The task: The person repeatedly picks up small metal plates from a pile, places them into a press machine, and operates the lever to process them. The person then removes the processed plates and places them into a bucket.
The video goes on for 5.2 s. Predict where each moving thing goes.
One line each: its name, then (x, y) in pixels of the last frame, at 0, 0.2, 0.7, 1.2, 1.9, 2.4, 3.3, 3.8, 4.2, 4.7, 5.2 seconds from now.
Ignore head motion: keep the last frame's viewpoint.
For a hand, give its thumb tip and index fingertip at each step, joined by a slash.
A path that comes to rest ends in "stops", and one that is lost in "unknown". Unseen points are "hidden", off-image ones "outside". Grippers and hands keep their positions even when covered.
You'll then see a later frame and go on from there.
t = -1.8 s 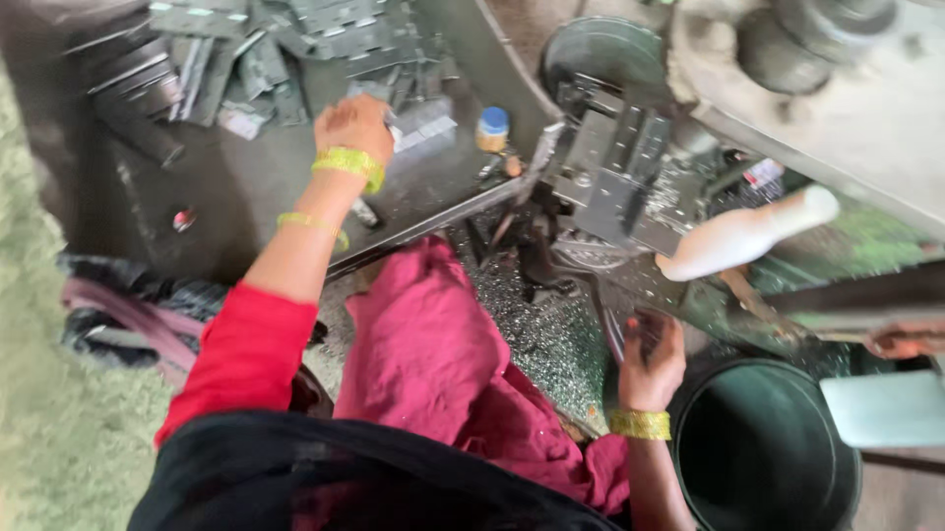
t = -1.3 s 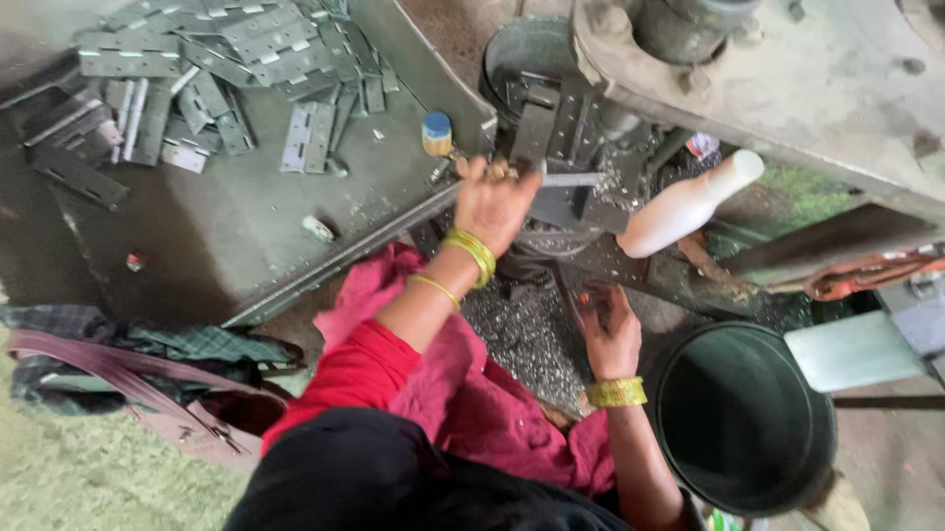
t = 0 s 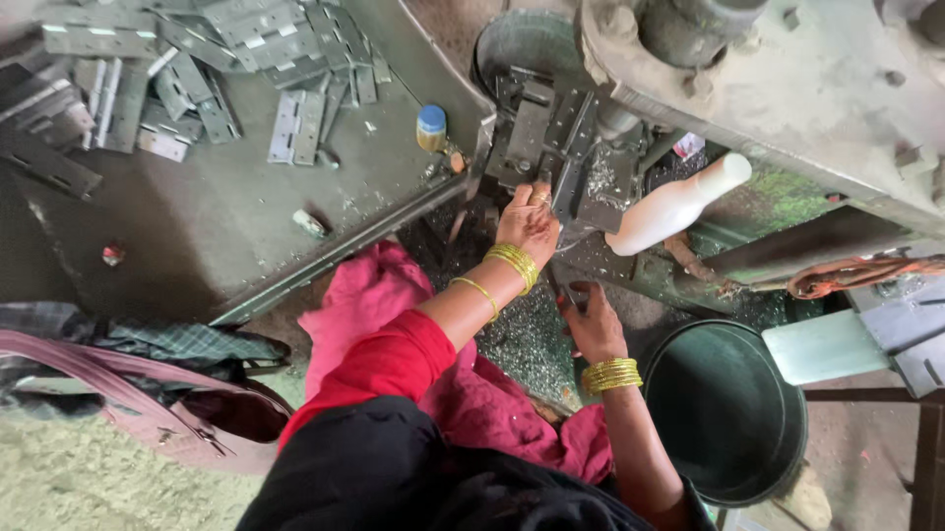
bent metal press lever: (558, 288) (560, 285) (548, 299) (546, 300) (545, 306) (574, 285) (557, 295) (548, 306) (543, 308) (551, 307) (554, 310)
steel hinge plate: (567, 189) (580, 154) (575, 166) (581, 151) (584, 128) (570, 193) (573, 165) (573, 173) (570, 156) (584, 147) (587, 126)
steel hinge plate: (573, 121) (587, 96) (584, 104) hidden hidden hidden hidden hidden hidden hidden hidden
left hand: (543, 187)/(544, 188) (538, 175)/(535, 177) (546, 197)/(545, 190) (552, 187)/(553, 150) (562, 157)/(559, 122) (541, 224)/(548, 205) (552, 192)/(550, 167) (546, 197)/(545, 173) (554, 186)/(552, 157) (555, 172)/(554, 145) (560, 162)/(553, 129)
right hand: (562, 299)/(578, 283) (555, 315)/(575, 304) (544, 320)/(557, 325) (541, 323)/(553, 328) (548, 329)/(561, 337) (594, 286)/(617, 269) (549, 316)/(569, 319) (546, 324)/(561, 334) (543, 326)/(559, 330) (546, 331)/(560, 341) (556, 338)/(570, 337)

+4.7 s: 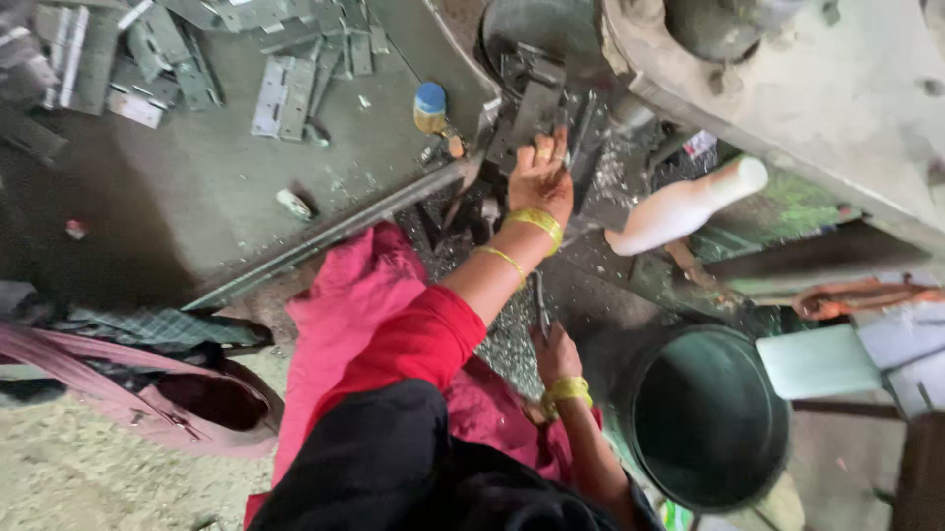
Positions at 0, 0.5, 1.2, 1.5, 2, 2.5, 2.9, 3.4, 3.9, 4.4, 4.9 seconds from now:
bent metal press lever: (540, 302) (544, 305) (574, 309) (574, 309) (563, 296) (550, 305) (549, 302) (548, 300) (552, 298) (569, 294) (561, 297)
steel hinge plate: (583, 140) (587, 118) (582, 122) (582, 122) (582, 122) (597, 101) hidden hidden hidden hidden hidden
steel hinge plate: (282, 97) (282, 97) (310, 100) (336, 111) (567, 186) (579, 165) (585, 149) (586, 133) (580, 139) (599, 124) (576, 163)
left hand: (551, 164)/(552, 136) (557, 154)/(551, 119) (322, 136)/(307, 129) (325, 139)/(317, 126) (555, 232)/(548, 214) (553, 201)/(551, 198) (559, 185)/(559, 159) (552, 163)/(552, 130) (550, 180)/(544, 141) (611, 185)/(609, 170) (564, 186)/(561, 156)
right hand: (535, 326)/(548, 337) (544, 334)/(559, 333) (601, 302)/(611, 296) (606, 305)/(613, 296) (557, 308)/(582, 296) (538, 327)/(552, 337) (540, 325)/(553, 333) (540, 325)/(555, 335) (553, 326)/(570, 321) (560, 306)/(576, 297) (554, 313)/(578, 295)

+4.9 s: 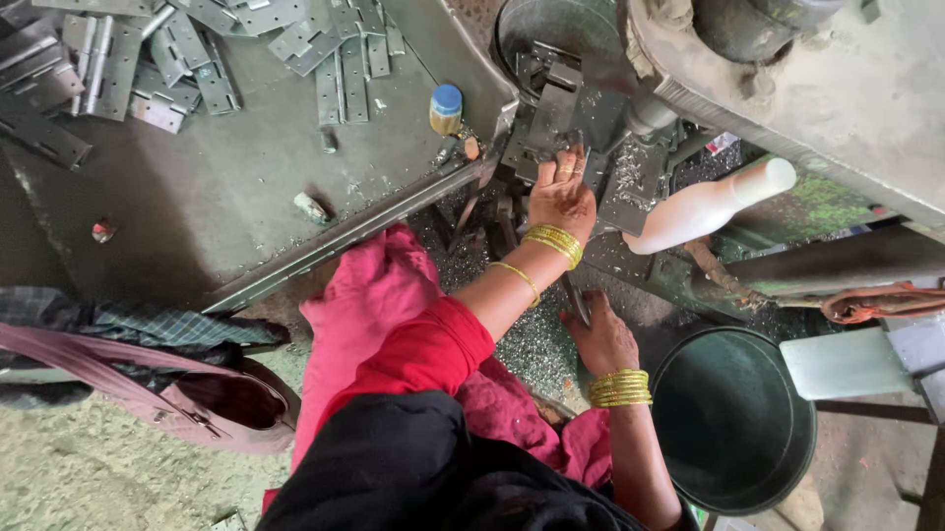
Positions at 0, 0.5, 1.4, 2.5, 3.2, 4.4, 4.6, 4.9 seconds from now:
bent metal press lever: (573, 295) (560, 306) (555, 301) (584, 292) (584, 292) (561, 294) (548, 295) (563, 293)
steel hinge plate: (591, 159) (586, 161) (598, 122) (601, 120) (601, 120) (599, 102) hidden hidden
steel hinge plate: (307, 41) (307, 41) (307, 41) (316, 74) (402, 123) (587, 159) (592, 136) (601, 130)
steel hinge plate: (341, 86) (341, 86) (341, 86) (341, 89) (400, 143) (353, 158) stops
left hand: (578, 183)/(575, 152) (570, 191)/(564, 178) (582, 174)/(585, 146) (352, 91)/(336, 78) (393, 131)/(396, 117) (554, 180)/(554, 173) (565, 174)/(566, 168) (570, 173)/(573, 142)
right hand: (565, 312)/(590, 294) (554, 328)/(570, 330) (548, 321)/(567, 324) (631, 315)/(654, 294) (619, 290)/(627, 276) (553, 324)/(565, 327) (546, 321)/(559, 324) (549, 325)/(565, 332)

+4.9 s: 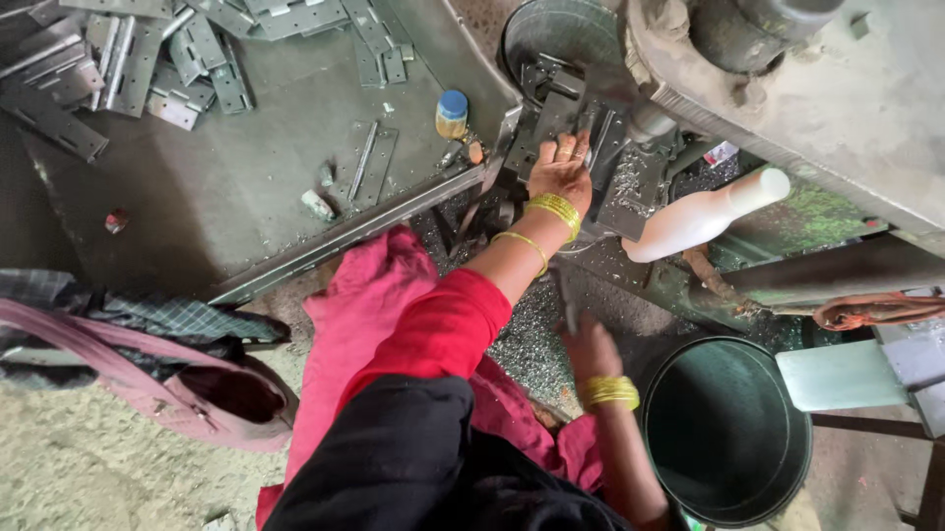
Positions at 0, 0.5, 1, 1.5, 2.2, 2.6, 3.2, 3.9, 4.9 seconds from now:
steel hinge plate: (601, 140) (604, 118) (566, 225) (572, 181) (589, 182) (593, 170) (587, 154) (599, 127) (600, 123)
steel hinge plate: (365, 162) (365, 162) (365, 162) (365, 162) (365, 162) (365, 162) (365, 162) (365, 162) (455, 173)
left hand: (571, 182)/(574, 151) (578, 143)/(570, 116) (551, 238)/(563, 229) (557, 217)/(551, 217) (568, 209)/(573, 197) (569, 199)/(565, 191) (564, 198)/(568, 175) (581, 162)/(570, 138) (439, 168)/(437, 141)
right hand: (551, 332)/(566, 339) (553, 330)/(564, 333) (576, 309)/(587, 296) (572, 306)/(585, 295) (555, 333)/(570, 335) (555, 331)/(564, 335) (553, 332)/(568, 339) (555, 340)/(564, 342) (557, 325)/(574, 327)

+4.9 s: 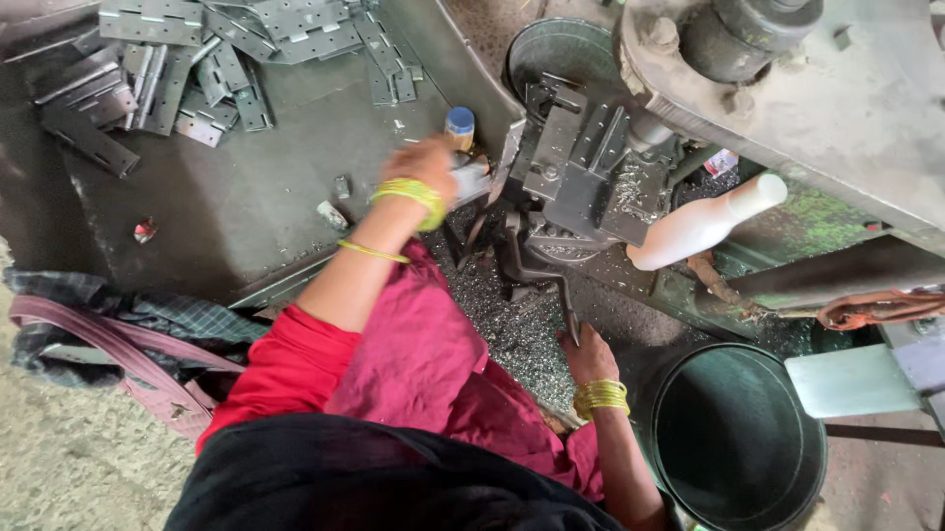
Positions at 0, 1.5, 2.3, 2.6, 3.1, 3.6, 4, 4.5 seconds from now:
steel hinge plate: (465, 180) (588, 170) (601, 125) (610, 138) (602, 233) (585, 199) (598, 163) (601, 159)
left hand: (450, 178)/(449, 153) (576, 213)/(575, 191) (590, 167)/(586, 149) (593, 169)/(591, 145) (589, 224)/(596, 217) (566, 237)/(565, 218) (584, 203)/(582, 197) (582, 197)/(578, 190)
right hand: (562, 331)/(579, 334) (559, 341)/(574, 348) (559, 336)/(570, 343) (553, 342)/(564, 349) (603, 309)/(624, 301) (570, 310)/(589, 304) (557, 335)/(572, 345) (561, 332)/(574, 340)

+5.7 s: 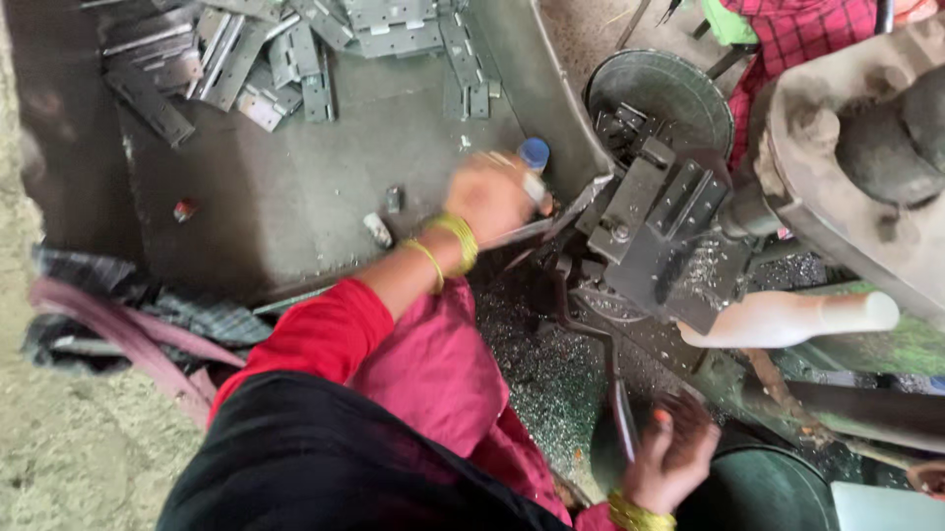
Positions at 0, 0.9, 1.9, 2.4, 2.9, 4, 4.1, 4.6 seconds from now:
bent metal press lever: (616, 386) (616, 386) (613, 359) (617, 369) (584, 363) (593, 360) (587, 363) (619, 363)
steel hinge plate: (687, 199) (687, 199) (687, 199) (687, 199) (698, 176) hidden hidden hidden
steel hinge plate: hidden (401, 35) (640, 247) (652, 245) (654, 234) (665, 192) (670, 181) (643, 262)
left hand: (530, 192)/(518, 185) (406, 76)/(401, 41) (611, 260)/(633, 230) (620, 295)/(613, 280) (618, 259)/(611, 249) (629, 228)/(628, 204) (641, 209)/(638, 183) (602, 306)/(615, 280)
right hand: (663, 414)/(679, 404) (722, 412)/(738, 405) (612, 384)/(640, 364) (596, 379)/(628, 364) (570, 385)/(586, 392) (580, 395)/(597, 398) (579, 400)/(597, 403) (618, 398)/(633, 383)

